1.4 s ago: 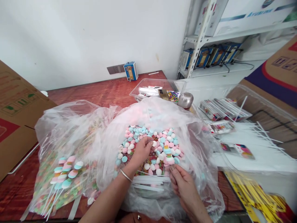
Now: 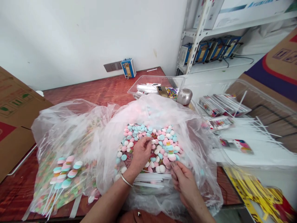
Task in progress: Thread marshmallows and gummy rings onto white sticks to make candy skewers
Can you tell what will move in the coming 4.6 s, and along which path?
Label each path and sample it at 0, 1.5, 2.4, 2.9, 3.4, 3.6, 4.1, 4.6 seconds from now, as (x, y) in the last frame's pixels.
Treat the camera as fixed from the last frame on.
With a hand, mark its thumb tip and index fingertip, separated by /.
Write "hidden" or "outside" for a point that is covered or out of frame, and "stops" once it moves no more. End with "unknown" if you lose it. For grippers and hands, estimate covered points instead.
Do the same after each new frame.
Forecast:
candy skewer on white stick: (172, 156) (173, 144) (165, 162) (164, 163) (164, 163) (163, 162) (162, 159) (152, 160)
blue and white marshmallow: hidden (164, 152) (154, 144) (153, 143) (156, 146) (156, 146) (157, 145) hidden
left hand: (150, 142)/(153, 139) (170, 157)/(167, 149) (157, 148)/(156, 141) (156, 148)/(154, 141) (157, 150)/(157, 142) (158, 151)/(158, 143) (158, 149)/(158, 143) (140, 137)/(146, 143)
right hand: (170, 162)/(170, 168) (169, 153)/(167, 150) (168, 172)/(166, 178) (168, 172)/(168, 183) (166, 171)/(161, 177) (166, 170)/(161, 175) (163, 166)/(159, 171) (156, 171)/(154, 163)

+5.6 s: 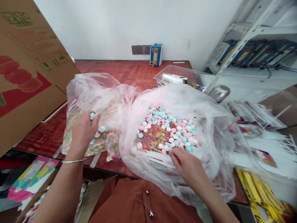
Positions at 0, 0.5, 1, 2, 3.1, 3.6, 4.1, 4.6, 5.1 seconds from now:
candy skewer on white stick: (92, 118) (96, 127) (96, 130) stops
candy skewer on white stick: hidden hidden (170, 164) (194, 148) (197, 151) (194, 145) (191, 143) (184, 144) (180, 143)
blue and pink marshmallow: hidden hidden hidden hidden hidden (180, 134) (182, 137) (172, 128) (174, 128)
left hand: (100, 116)/(96, 116) (100, 122)/(96, 118) (162, 143)/(166, 150) (163, 126)/(165, 127) (174, 128)/(175, 130) (181, 136)/(179, 131) (188, 141)/(181, 136) (176, 128)/(171, 125) (178, 129)/(173, 126)
right hand: (172, 153)/(171, 158) (164, 155)/(163, 158) (174, 159)/(169, 155) (196, 149)/(190, 147) (194, 151)/(188, 151) (188, 142)/(184, 137) (185, 142)/(181, 141) (183, 148)/(176, 148) (181, 149)/(176, 159)

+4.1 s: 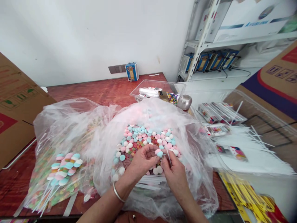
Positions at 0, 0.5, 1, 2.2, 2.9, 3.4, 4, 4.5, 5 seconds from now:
candy skewer on white stick: (169, 157) (163, 159) (158, 160) (156, 159) (169, 159) (169, 161) (168, 160) (173, 158) (170, 160)
blue and pink marshmallow: (159, 153) (149, 145) (150, 146) (157, 160) (169, 158) (169, 159) (168, 159) (173, 156) (169, 158)
left hand: (163, 157)/(159, 151) (151, 145)/(149, 141) (153, 146)/(150, 143) (145, 160)/(146, 149) (146, 144)/(147, 146) (140, 146)/(143, 146) (139, 156)/(141, 158) (154, 146)/(155, 149) (158, 147)/(156, 146)
right hand: (163, 157)/(160, 157) (162, 165)/(157, 165) (159, 168)/(156, 179) (158, 166)/(155, 172) (170, 165)/(170, 174) (170, 167)/(169, 174) (173, 167)/(170, 170) (175, 166)/(173, 166) (174, 167)/(169, 167)

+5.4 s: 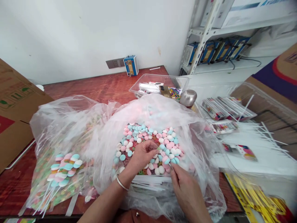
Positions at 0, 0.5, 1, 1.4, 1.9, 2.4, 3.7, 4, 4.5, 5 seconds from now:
candy skewer on white stick: (167, 160) (174, 159) (173, 159) (166, 161) (164, 163) (161, 163) (158, 164) (158, 163) (145, 167) (147, 167)
blue and pink marshmallow: (167, 160) (174, 159) (173, 159) (166, 161) (164, 163) (161, 163) (159, 165) (158, 164) (146, 168) (148, 168)
green gummy ring: (158, 149) (171, 151) (168, 152) (163, 155) (162, 159) hidden hidden hidden hidden hidden
orange gummy ring: hidden hidden (157, 143) (157, 149) (160, 157) (158, 157) (156, 160) hidden hidden hidden
left hand: (160, 151)/(158, 149) (158, 143)/(160, 145) (158, 142)/(157, 143) (157, 148)/(157, 145) (162, 158)/(160, 158) (121, 161)/(123, 157) (135, 155)/(139, 150) (136, 156)/(139, 150) (138, 155)/(138, 149) (144, 158)/(142, 153)
right hand: (172, 169)/(167, 166) (180, 166)/(176, 171) (177, 167)/(174, 172) (171, 170)/(168, 174) (169, 171)/(166, 175) (164, 174)/(161, 172) (163, 176)/(162, 182) (162, 175)/(161, 181) (150, 179)/(150, 190) (150, 179)/(149, 190)

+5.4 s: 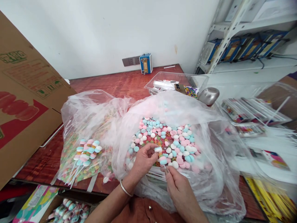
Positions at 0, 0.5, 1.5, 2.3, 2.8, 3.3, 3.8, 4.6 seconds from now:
candy skewer on white stick: (163, 159) (164, 156) (162, 161) (161, 167) (169, 165) (168, 166) (166, 166) (165, 161)
blue and pink marshmallow: (163, 160) (165, 157) (164, 163) (164, 170) (171, 167) (171, 169) (169, 168) (167, 163)
white and blue marshmallow: (158, 150) (161, 150) (159, 156) (158, 163) (164, 159) (164, 161) (162, 162) (165, 155)
orange gummy ring: hidden (163, 154) (161, 159) (161, 166) (167, 163) (167, 164) (165, 165) hidden
green gummy ring: hidden hidden hidden (151, 157) (156, 157) (161, 157) hidden hidden
left hand: (160, 153)/(159, 148) (158, 157)/(157, 149) (146, 167)/(148, 170) (151, 156)/(150, 159) (154, 164)/(156, 166) (155, 158)/(153, 158) (159, 157)/(157, 158) (162, 147)/(166, 152)
right hand: (166, 170)/(165, 181) (167, 163)/(164, 169) (168, 169)/(165, 175) (170, 178)/(168, 185) (174, 175)/(174, 183) (174, 177)/(174, 185) (172, 176)/(170, 184) (165, 166)/(162, 168)

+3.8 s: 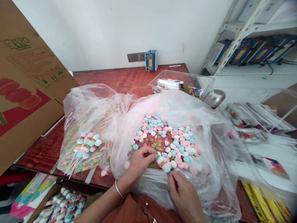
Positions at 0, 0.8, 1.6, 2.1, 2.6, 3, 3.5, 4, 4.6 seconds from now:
candy skewer on white stick: (164, 165) (164, 160) (183, 153) (187, 154) (188, 154) (197, 143) (189, 141) (185, 158) (183, 156)
blue and pink marshmallow: (167, 167) (165, 162) (185, 156) (188, 157) (189, 157) (198, 146) (189, 143) (186, 162) (184, 159)
white and blue marshmallow: (161, 160) (164, 154) (181, 148) (186, 149) (186, 149) (197, 137) (187, 134) (181, 151) (181, 149)
orange gummy ring: (163, 164) hidden (183, 151) (187, 152) (187, 152) (198, 141) hidden hidden hidden
green gummy ring: hidden hidden (180, 143) (184, 143) (185, 143) (196, 131) (186, 128) (178, 145) (179, 145)
left hand: (158, 155)/(156, 156) (162, 145)/(166, 151) (160, 131)/(161, 129) (165, 134)/(165, 131) (173, 133)/(176, 130) (180, 139)/(178, 135) (183, 145)/(178, 140) (177, 143)/(176, 136) (180, 145)/(178, 140)
right hand: (169, 175)/(167, 182) (163, 165)/(160, 166) (183, 161)/(179, 167) (187, 162)/(184, 168) (187, 161)/(185, 169) (190, 151)/(187, 150) (189, 150)/(185, 156) (186, 169)/(185, 177) (184, 166)/(181, 173)

